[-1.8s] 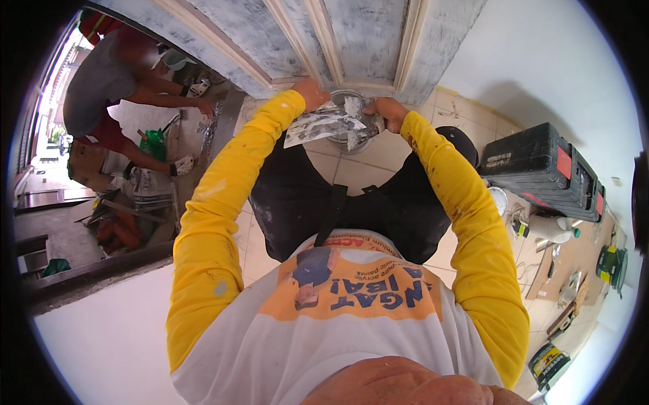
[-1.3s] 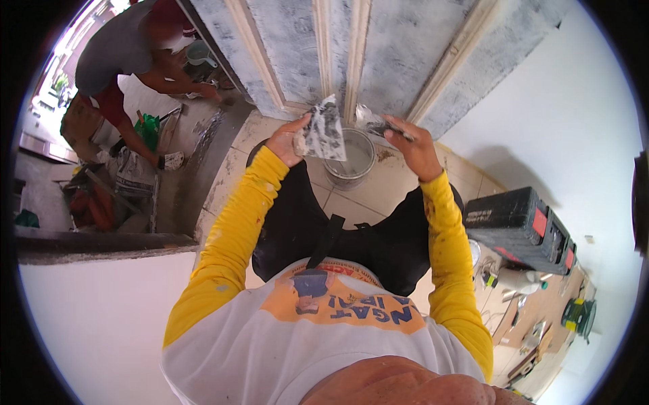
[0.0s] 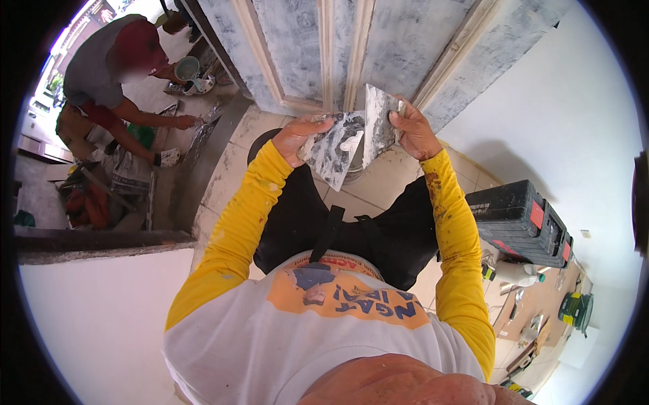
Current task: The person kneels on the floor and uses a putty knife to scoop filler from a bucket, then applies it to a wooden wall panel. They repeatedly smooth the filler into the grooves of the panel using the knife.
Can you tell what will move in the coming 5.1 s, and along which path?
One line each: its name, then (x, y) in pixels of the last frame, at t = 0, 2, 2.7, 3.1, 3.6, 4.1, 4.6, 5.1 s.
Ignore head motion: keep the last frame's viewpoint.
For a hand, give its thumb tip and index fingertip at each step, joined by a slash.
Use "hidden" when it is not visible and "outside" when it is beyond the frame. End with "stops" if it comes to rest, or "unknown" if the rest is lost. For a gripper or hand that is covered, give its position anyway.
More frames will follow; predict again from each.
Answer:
filler-smeared metal putty blade: (336, 147) (353, 79) (353, 81) (354, 82) (353, 83) (375, 95) (380, 151) (381, 149)
dark metal putty blade: (380, 123) (507, 39) (535, 49) (510, 96) (476, 101) (447, 112) (435, 109) (432, 112)
left hand: (328, 119)/(343, 120) (344, 77)/(342, 71) (344, 77)/(340, 69) (344, 76)/(341, 70) (343, 77)/(338, 66) (362, 83)/(361, 78) (408, 103)/(398, 94) (407, 103)/(398, 94)
right hand: (391, 115)/(382, 99) (513, 72)/(488, 47) (537, 81)/(514, 47) (495, 115)/(497, 83) (492, 95)/(489, 107) (459, 117)/(460, 112) (454, 123)/(456, 114) (451, 126)/(453, 120)

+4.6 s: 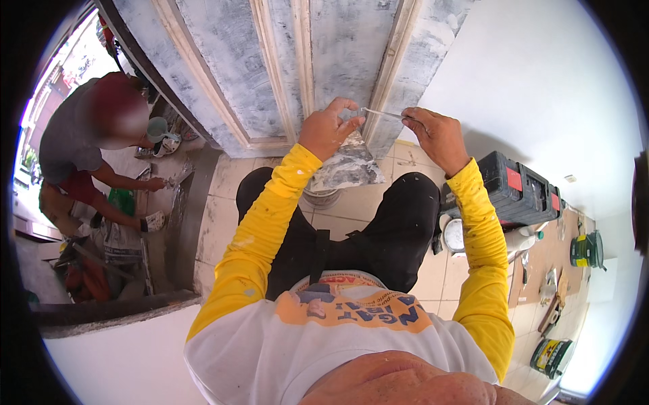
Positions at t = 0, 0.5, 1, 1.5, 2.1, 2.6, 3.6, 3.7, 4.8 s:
filler-smeared metal putty blade: (348, 167) (348, 165) (345, 166) (316, 188) (304, 139) (314, 140) (314, 146) stops
dark metal putty blade: (386, 114) (384, 118) (388, 121) (463, 48) (433, 25) (470, 47) (472, 37) (471, 44) (471, 55)
left hand: (360, 117)/(350, 111) (360, 117)/(351, 111) (354, 120)/(347, 115) (318, 163)/(314, 158) (291, 114)/(269, 105) (296, 115)/(269, 104) stops
right hand: (406, 122)/(406, 114) (405, 126)/(405, 119) (407, 130)/(404, 120) (474, 82)/(445, 60) (451, 50)/(420, 37) (482, 73)/(455, 53) (482, 61)/(453, 40) (481, 70)/(453, 49) (471, 79)/(452, 53)

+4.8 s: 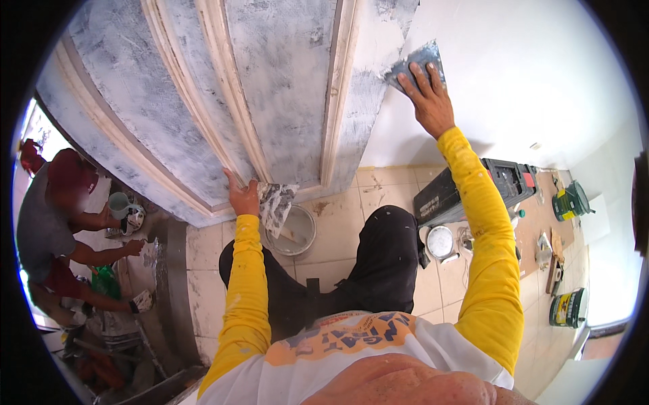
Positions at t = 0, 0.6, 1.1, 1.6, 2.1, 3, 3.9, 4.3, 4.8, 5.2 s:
dark metal putty blade: (418, 69) (401, 41) (424, 21) (408, 51) (422, 43) (447, 29) outside (431, 45) (400, 15) (420, 4)
right hand: (422, 94)/(398, 72) (422, 68)/(386, 58) (439, 49)/(419, 20) (401, 71)/(388, 43) (426, 24)/outside (443, 46)/(430, 22) (437, 24)/outside (434, 67)/(413, 40) (395, 29)/outside (441, 32)/(423, 4)

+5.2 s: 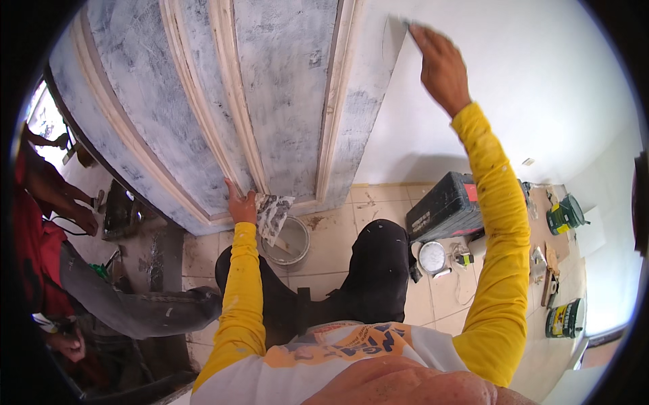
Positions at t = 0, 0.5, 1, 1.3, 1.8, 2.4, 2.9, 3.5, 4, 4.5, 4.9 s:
dark metal putty blade: (411, 27) (394, 83) (419, 84) (402, 109) (424, 40) (425, 74) (398, 42) (416, 53) (383, 132) (396, 81) (413, 16)
right hand: (429, 54)/(412, 28) (391, 106)/(371, 86) (428, 95)/(427, 73) (420, 109)/(410, 85) (433, 63)/(403, 50) (425, 94)/(409, 70) (401, 61)/(395, 25) (419, 72)/(422, 49) (383, 141)/(387, 120) (387, 103)/(381, 74) (430, 46)/(413, 16)

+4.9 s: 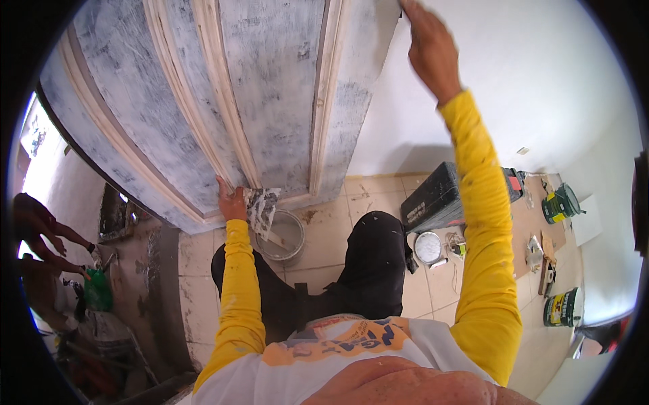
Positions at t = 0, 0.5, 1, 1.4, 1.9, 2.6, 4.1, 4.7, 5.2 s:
filler-smeared metal putty blade: (262, 210) (264, 209) (263, 209) (261, 210) (260, 211) (246, 214) (265, 217) (278, 214) (281, 212)
dark metal putty blade: (403, 5) (370, 88) (406, 12) outside (406, 39) (400, 100) (321, 194) (321, 198) (327, 204)
left hand: (239, 187)/(217, 175) (240, 187)/(217, 176) (240, 188)/(218, 174) (241, 188)/(218, 174) (239, 186)/(215, 174) (224, 203)/(227, 198) (241, 217)/(246, 202) (261, 213)/(260, 204) (260, 211)/(262, 200)
right hand: (420, 35)/(402, 5) (370, 109)/(348, 84) (424, 33)/(388, 25) (422, 16)/outside outside (399, 112)/(402, 96) (340, 197)/(330, 187) (327, 207)/(330, 188) (328, 220)/(329, 199)

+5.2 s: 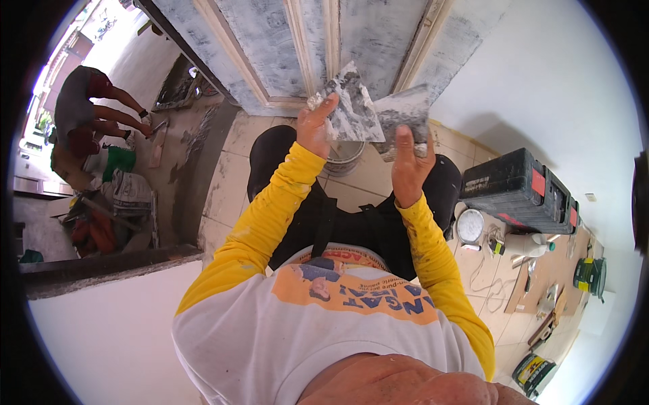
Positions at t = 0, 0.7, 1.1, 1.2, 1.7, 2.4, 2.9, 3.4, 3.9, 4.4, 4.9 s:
filler-smeared metal putty blade: (352, 108) (327, 108) (326, 119) (328, 125) (354, 168) (323, 156) (322, 155) (326, 154) (322, 140) (335, 140) (308, 124)
dark metal putty blade: (403, 117) (380, 120) (365, 136) (363, 137) (365, 139) (377, 150) (374, 147) (377, 139) (383, 138) (383, 136) (364, 145)
left hand: (331, 99)/(337, 91) (313, 102)/(317, 90) (316, 115)/(324, 103) (320, 123)/(328, 113) (340, 159)/(338, 152) (326, 137)/(320, 130) (338, 146)/(321, 138) (335, 137)/(324, 129) (324, 122)/(309, 120) (335, 125)/(329, 128) (312, 102)/(306, 103)
right hand: (398, 131)/(406, 115) (383, 146)/(379, 123) (367, 160)/(344, 141) (365, 159)/(344, 139) (359, 128)/(363, 112) (379, 141)/(382, 127) (376, 136)/(376, 124) (380, 132)/(379, 126) (385, 131)/(384, 119) (387, 127)/(388, 115) (368, 129)/(372, 132)

